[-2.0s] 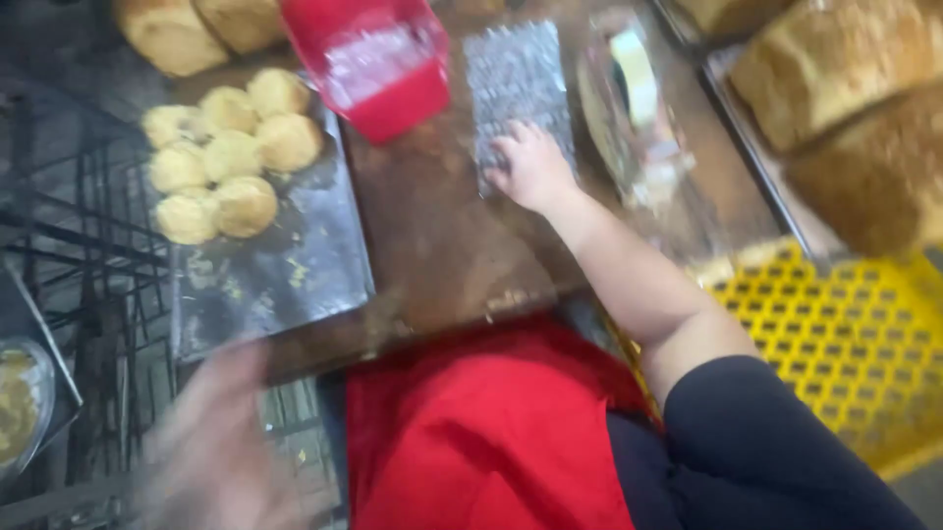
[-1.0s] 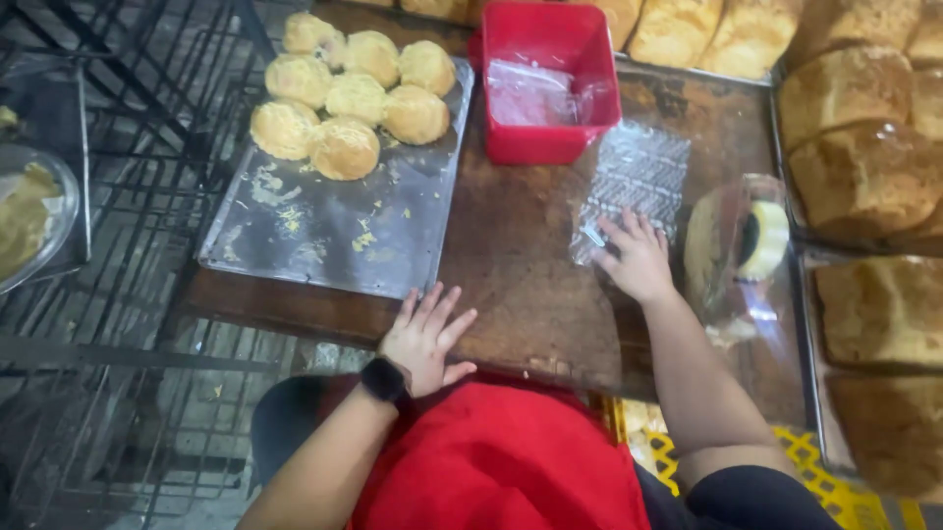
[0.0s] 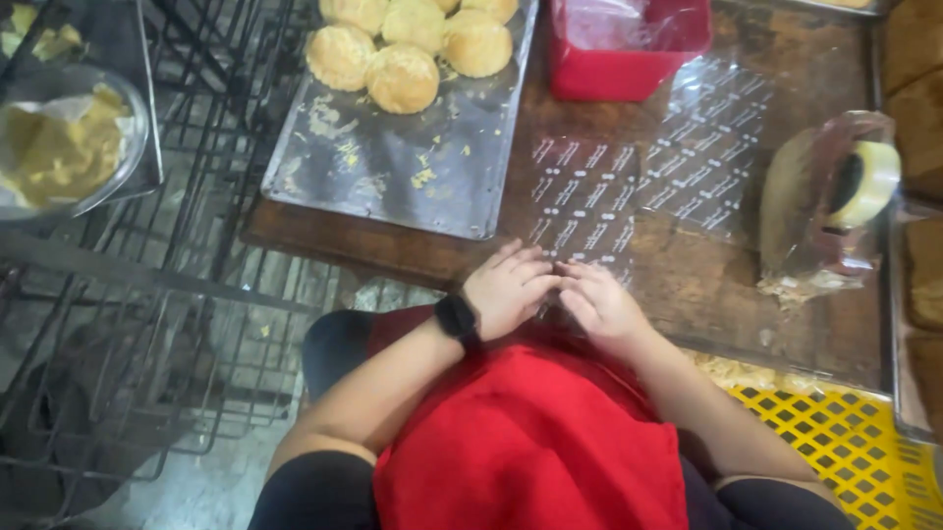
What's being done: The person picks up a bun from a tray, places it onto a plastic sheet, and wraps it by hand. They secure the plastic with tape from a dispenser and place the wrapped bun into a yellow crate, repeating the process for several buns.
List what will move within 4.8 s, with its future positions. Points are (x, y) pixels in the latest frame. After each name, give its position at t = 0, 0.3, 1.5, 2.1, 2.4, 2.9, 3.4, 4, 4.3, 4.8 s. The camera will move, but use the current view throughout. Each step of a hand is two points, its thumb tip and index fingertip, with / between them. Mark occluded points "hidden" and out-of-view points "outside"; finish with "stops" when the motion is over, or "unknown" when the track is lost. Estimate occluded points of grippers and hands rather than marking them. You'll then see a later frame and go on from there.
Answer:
round yellow bun: (402, 78) (402, 78) (402, 78) (407, 68) (439, 57) (595, 253) (588, 247) (582, 255) stops
clear printed plastic sheet: (581, 221) (586, 228) (572, 241) (572, 241) (572, 241) (589, 248) (585, 236) (581, 239) (577, 249) (576, 245)
left hand: (536, 297)/(552, 279) (525, 301)/(540, 290) (419, 134)/(388, 105) (401, 71)/(388, 67) (423, 67)/(425, 54) (569, 279)/(597, 270) (554, 236)/(546, 242) (567, 302)/(586, 258) stops
right hand: (566, 297)/(556, 282) (584, 283)/(598, 232) (670, 207)/(699, 171) (606, 351)/(582, 308) (613, 341)/(605, 325) (613, 338)/(612, 329) (624, 234)/(625, 234) (619, 203)/(632, 180) (591, 202)/(593, 189) (592, 201)/(594, 188)

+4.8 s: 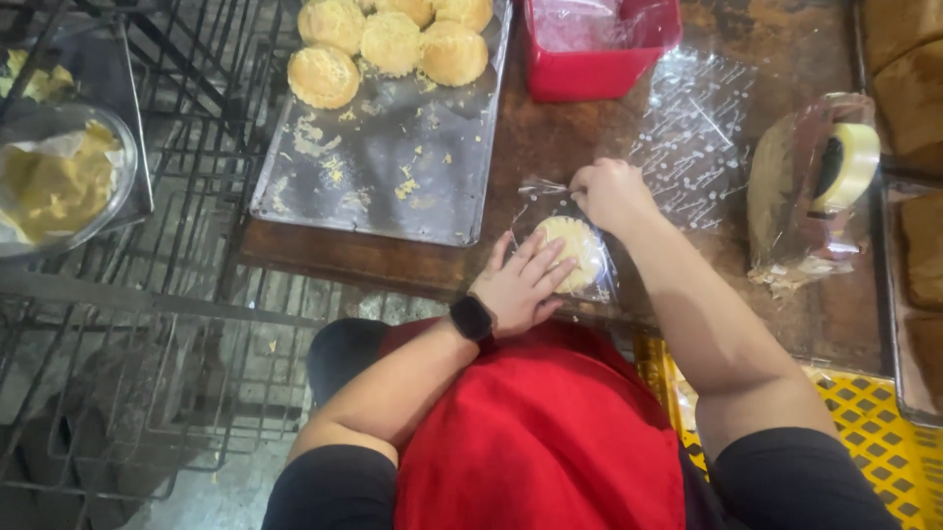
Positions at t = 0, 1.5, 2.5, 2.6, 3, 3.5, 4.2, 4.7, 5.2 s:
round yellow bun: (564, 253) (573, 250) (573, 250) (571, 252) (570, 252) (580, 240) (566, 251) (567, 258) (580, 258)
clear printed plastic sheet: (566, 243) (575, 246) (573, 247) (569, 249) (571, 252) (578, 238) (564, 251) (566, 258) (582, 260)
left hand: (558, 303)/(573, 256) (549, 288)/(563, 273) (548, 287)/(563, 275) (548, 289)/(560, 279) (550, 292)/(567, 275) (557, 267)/(555, 221) (556, 256)/(535, 215) (554, 256)/(569, 248) (561, 289)/(581, 269)
right hand: (577, 197)/(578, 184) (882, 243)/(894, 239) (643, 262)/(639, 271) (595, 253)/(592, 261) (595, 270)/(624, 272) (589, 269)/(611, 232) (584, 268)/(593, 257) (589, 255)/(590, 254) (833, 244)/(842, 224)

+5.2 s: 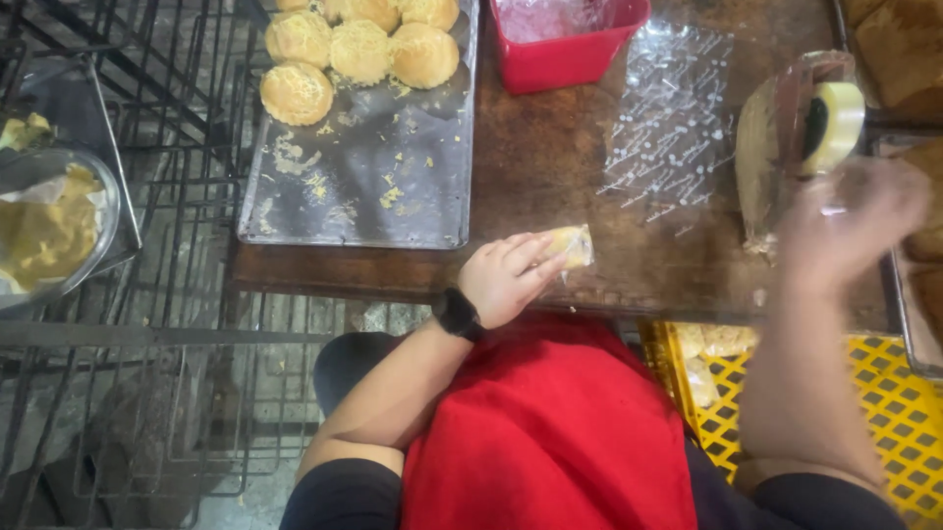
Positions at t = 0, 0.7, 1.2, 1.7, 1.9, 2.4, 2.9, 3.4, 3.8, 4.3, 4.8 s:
round yellow bun: (558, 249) (562, 248) (565, 250) (565, 250) (565, 249) (568, 251) (567, 252) (560, 250) (551, 247) (553, 269) (533, 267)
clear printed plastic sheet: (563, 249) (566, 247) (570, 249) (570, 249) (569, 247) (572, 249) (571, 250) (565, 249) (553, 247) (553, 269) (541, 268)
left hand: (546, 281)/(562, 259) (554, 281)/(572, 258) (553, 285)/(576, 260) (557, 284)/(577, 260) (553, 284)/(577, 258) (554, 283)/(577, 260) (553, 290)/(579, 265) (556, 281)/(564, 262) (544, 273)/(532, 263) (545, 281)/(555, 226) (529, 300)/(505, 231)
right hand: (806, 197)/(812, 177) (801, 228)/(792, 238) (829, 229)/(815, 234) (784, 225)/(775, 235) (772, 225)/(765, 230) (798, 236)/(785, 246) (626, 265)/(620, 278) (575, 277)/(579, 278) (561, 274)/(579, 231) (557, 288)/(553, 250) (569, 281)/(577, 268)

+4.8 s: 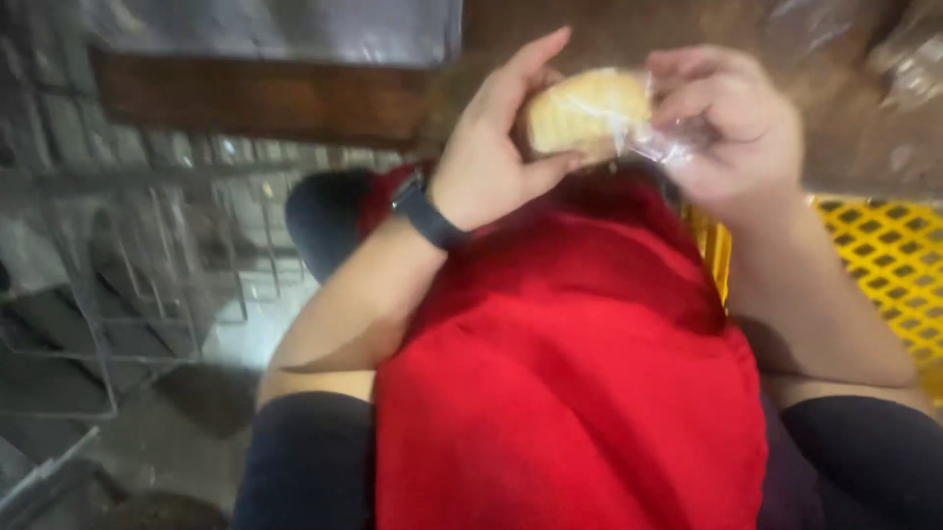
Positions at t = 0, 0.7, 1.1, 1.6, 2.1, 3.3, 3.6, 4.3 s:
round yellow bun: (588, 112) (592, 115) (602, 83) (606, 79) (593, 99) (597, 98) (644, 28) (670, 5)
clear printed plastic sheet: (601, 115) (599, 117) (607, 80) (606, 85) (596, 85) (597, 98) (646, 29) (677, 2)
left hand: (571, 164)/(555, 40) (580, 147)/(572, 55) (579, 134)/(524, 34) (575, 127)/(598, 73) (583, 105)/(541, 13) (577, 142)/(587, 118) (611, 76)/(623, 47) (650, 61)/(670, 29)
right hand: (639, 140)/(658, 119) (619, 158)/(647, 128) (631, 120)/(697, 59) (627, 117)/(641, 73) (615, 112)/(649, 58) outside outside (812, 41)/(798, 63)

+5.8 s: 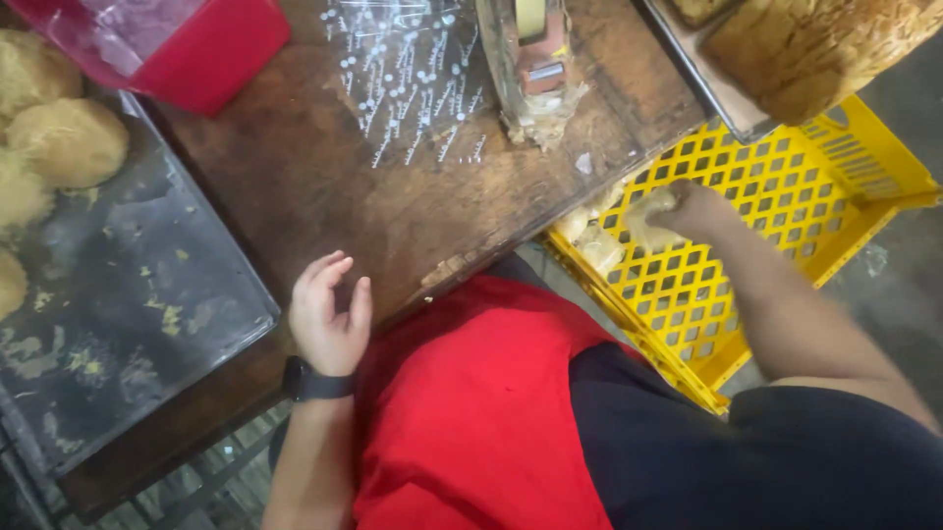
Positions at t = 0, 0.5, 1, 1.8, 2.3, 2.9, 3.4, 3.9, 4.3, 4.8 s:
round yellow bun: (653, 219) (613, 206) hidden hidden hidden hidden hidden hidden hidden hidden
round yellow bun with dark spot: (6, 283) (6, 283) (6, 283) (6, 283) (6, 283) (6, 283) outside outside (138, 188) (335, 211)
clear printed plastic sheet: (653, 219) (613, 206) hidden hidden hidden hidden hidden hidden hidden hidden
clear printed plastic sheet: (410, 77) (410, 77) (410, 77) (368, 34) (328, 211) (314, 245) (315, 232) (315, 232) (315, 232) (322, 222)
left hand: (364, 279)/(347, 262) (364, 282)/(350, 266) (348, 301)/(333, 286) (331, 306)/(324, 292) (330, 307)/(298, 274) (319, 345)/(271, 297) outside outside (120, 225)/(112, 206) (319, 262)/(314, 233)
right hand: (652, 228)/(661, 201) (608, 234)/(639, 192) (612, 227)/(622, 204) (396, 101)/(397, 91) (346, 235)/(343, 222) (376, 255)/(346, 216) (426, 285)/(396, 275) (420, 282)/(399, 278) (419, 277)/(404, 274) (411, 245)/(411, 242)

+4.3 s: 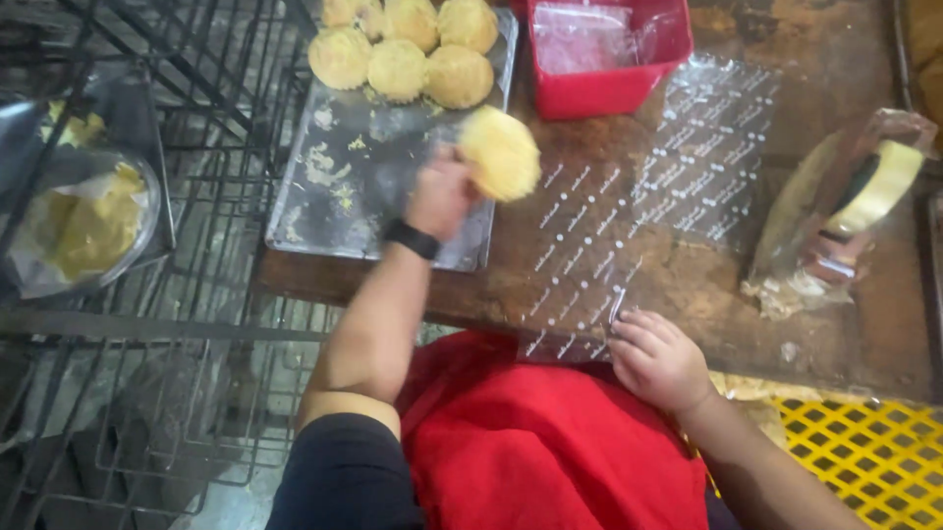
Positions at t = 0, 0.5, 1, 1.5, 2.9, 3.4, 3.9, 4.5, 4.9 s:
round yellow bun with dark spot: (498, 153) (609, 264) (597, 262) (583, 275) (585, 275) (591, 270) (594, 274) (586, 271) (584, 272)
clear printed plastic sheet: (581, 262) (593, 262) (592, 247) (581, 253) (588, 272) (594, 268) (598, 272) (589, 268) (588, 275)
left hand: (470, 165)/(474, 151) (566, 284)/(584, 264) (583, 330)/(601, 285) (588, 326)/(606, 284) (572, 314)/(584, 294) (571, 312)/(586, 294) (573, 314)/(590, 298) (568, 315)/(582, 299) (566, 279)/(558, 244)
right hand: (618, 352)/(614, 341) (629, 326)/(633, 324) (637, 244)/(640, 251) (639, 208)/(643, 197) (719, 302)/(724, 299) (881, 250)/(870, 250) (817, 311)/(798, 310) (595, 276)/(610, 281) (620, 303)/(630, 296)

